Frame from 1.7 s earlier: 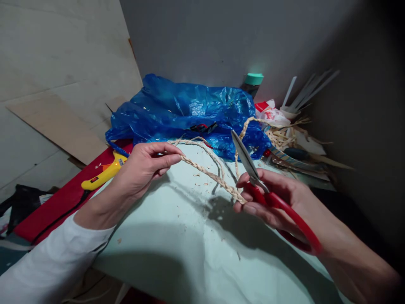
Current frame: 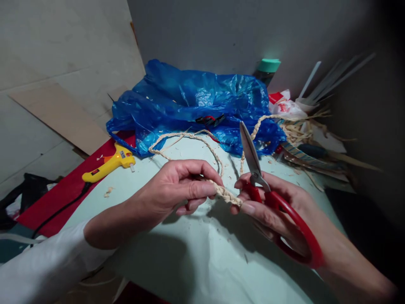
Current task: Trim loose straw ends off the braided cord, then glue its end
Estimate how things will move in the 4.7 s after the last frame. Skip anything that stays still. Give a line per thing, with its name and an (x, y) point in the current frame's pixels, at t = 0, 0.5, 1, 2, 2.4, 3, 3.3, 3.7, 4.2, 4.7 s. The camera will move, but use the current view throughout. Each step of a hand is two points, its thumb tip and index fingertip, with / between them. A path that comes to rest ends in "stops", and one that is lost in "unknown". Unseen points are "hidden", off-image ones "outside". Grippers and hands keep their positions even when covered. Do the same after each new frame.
braided straw cord: (225, 194) (228, 193) (231, 193) (215, 180) (223, 176) (212, 176) (223, 181) (230, 180) (235, 187) (247, 201)
red-handled scissors: (268, 193) (269, 190) (270, 190) (257, 203) (266, 200) (259, 198) (264, 195) (293, 171) (303, 170) (333, 168)
left hand: (222, 187)/(220, 191) (223, 184)/(217, 188) (227, 188)/(230, 191) (210, 180)/(208, 184) (206, 167)/(205, 176) (207, 170)/(213, 180) (209, 170)/(210, 184) (212, 178)/(208, 185) (222, 192)/(226, 187) (228, 207)/(219, 223)
right hand: (239, 204)/(238, 189) (238, 201)/(238, 187) (238, 202)/(239, 187) (259, 207)/(246, 185) (270, 200)/(257, 182) (263, 197)/(255, 175) (263, 195)/(255, 179) (259, 180)/(263, 162) (268, 176)/(280, 162) (299, 165)/(304, 151)

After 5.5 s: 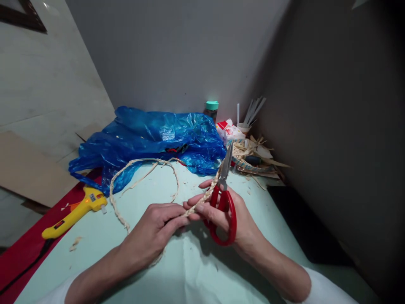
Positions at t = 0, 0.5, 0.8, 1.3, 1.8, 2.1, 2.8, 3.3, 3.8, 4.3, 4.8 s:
braided straw cord: (192, 209) (195, 209) (196, 212) (193, 218) (193, 228) (195, 233) (193, 193) (179, 208) (177, 237) (179, 239) (184, 252)
red-handled scissors: (222, 194) (242, 176) (260, 171) (261, 175) (226, 199) (236, 189) (210, 220) (197, 240) (214, 223) (215, 208) (220, 196)
left hand: (191, 215)/(195, 229) (187, 216)/(175, 236) (183, 223)/(174, 241) (187, 231)/(195, 232) (197, 238)/(188, 258) (201, 242)/(178, 255) (191, 210)/(194, 207) (185, 204)/(174, 195) (172, 189)/(175, 192) (180, 200)/(183, 203) (190, 217)/(187, 213)
right hand: (197, 204)/(204, 188) (214, 181)/(225, 177) (233, 173)/(245, 162) (227, 178)/(238, 166) (197, 206)/(208, 191) (208, 191)/(219, 182) (198, 223)/(190, 207) (204, 252)/(182, 215) (188, 222)/(189, 215) (190, 208)/(195, 205) (197, 200)/(203, 191)

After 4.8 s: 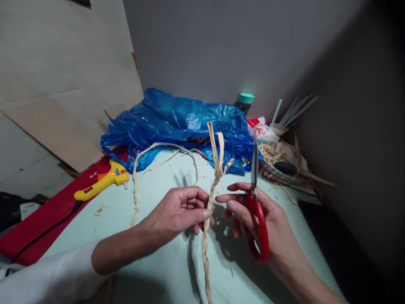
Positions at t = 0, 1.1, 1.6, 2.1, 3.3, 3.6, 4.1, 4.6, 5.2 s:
braided straw cord: (205, 249) (239, 257) (214, 254) (198, 253) (184, 280) (181, 277) (128, 215) (253, 190) (203, 248)
red-handled scissors: (254, 201) (243, 211) (268, 156) (281, 127) (215, 184) (214, 182) (212, 186) stops
left hand: (216, 214)/(210, 209) (216, 178)/(215, 183) (183, 181)/(197, 176) (196, 188)/(197, 195) (237, 112)/(240, 113) (241, 99)/(242, 109) (195, 7)/outside (128, 70)/(131, 79) (184, 157)/(186, 168)
right hand: (227, 199)/(230, 190) (220, 213)/(221, 194) unknown

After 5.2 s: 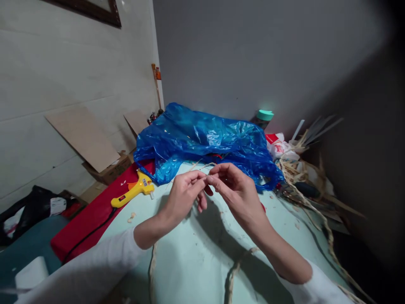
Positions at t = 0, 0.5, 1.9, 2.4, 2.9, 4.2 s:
braided straw cord: (234, 270) (233, 258) (236, 175) (238, 180) hidden hidden
yellow hot glue gun: (135, 189) (135, 189) (135, 189) (124, 186) (165, 169) hidden
left hand: (211, 177)/(212, 187) (215, 180)/(217, 192) (235, 253)/(264, 241) (216, 258)/(257, 247) outside/(284, 298) unknown
right hand: (208, 176)/(211, 174) (217, 171)/(218, 174) (143, 205)/(144, 208) (112, 197)/(117, 207) (164, 185)/(170, 181) unknown

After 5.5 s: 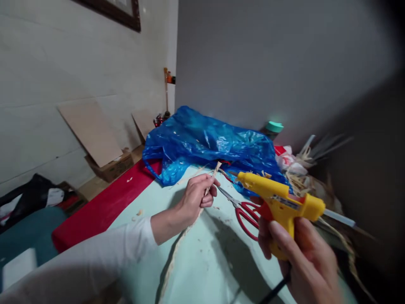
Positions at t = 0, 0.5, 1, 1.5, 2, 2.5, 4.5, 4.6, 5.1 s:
braided straw cord: (174, 253) (176, 248) (173, 255) (172, 255) (172, 256) (172, 258) (174, 259) (174, 259) (186, 241)
yellow hot glue gun: (280, 203) (278, 212) (277, 222) (271, 221) (273, 224) (273, 226) (284, 226) (287, 227) (267, 214)
left hand: (216, 180)/(218, 186) (216, 182)/(217, 193) (218, 184)/(219, 198) (218, 184)/(218, 200) (220, 184)/(218, 200) (219, 183)/(218, 199) (221, 188)/(218, 199) (219, 188)/(217, 200) (217, 183)/(216, 196)

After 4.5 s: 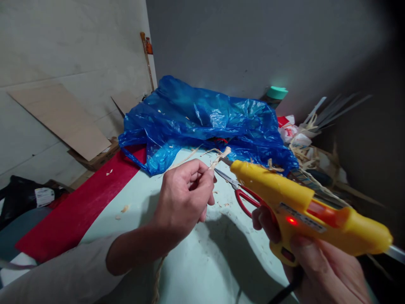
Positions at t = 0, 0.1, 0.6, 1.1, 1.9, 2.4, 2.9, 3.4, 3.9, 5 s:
braided straw cord: (158, 274) (158, 274) (175, 244) (170, 233) (160, 275) (171, 274) (187, 254) (222, 203) (239, 235) (246, 255)
yellow hot glue gun: (301, 213) (303, 213) (276, 199) (259, 209) (226, 213) (228, 215) (240, 211) (236, 211) (242, 212) (233, 210)
left hand: (217, 172)/(214, 187) (215, 172)/(213, 187) (213, 166)/(211, 182) (203, 159)/(196, 163) (228, 194)/(221, 178) (234, 196)/(220, 187) (231, 174)/(223, 182) (246, 207)/(241, 196) (229, 234)/(236, 199) (232, 229)/(231, 194)
right hand: (288, 235)/(267, 196) (291, 230)/(269, 198) (280, 221)/(249, 209) (264, 235)/(241, 211) (246, 229)/(237, 206) (253, 226)/(243, 209) (251, 224)/(254, 201) (246, 229)/(246, 202) (256, 219)/(261, 217) (249, 212)/(245, 213)

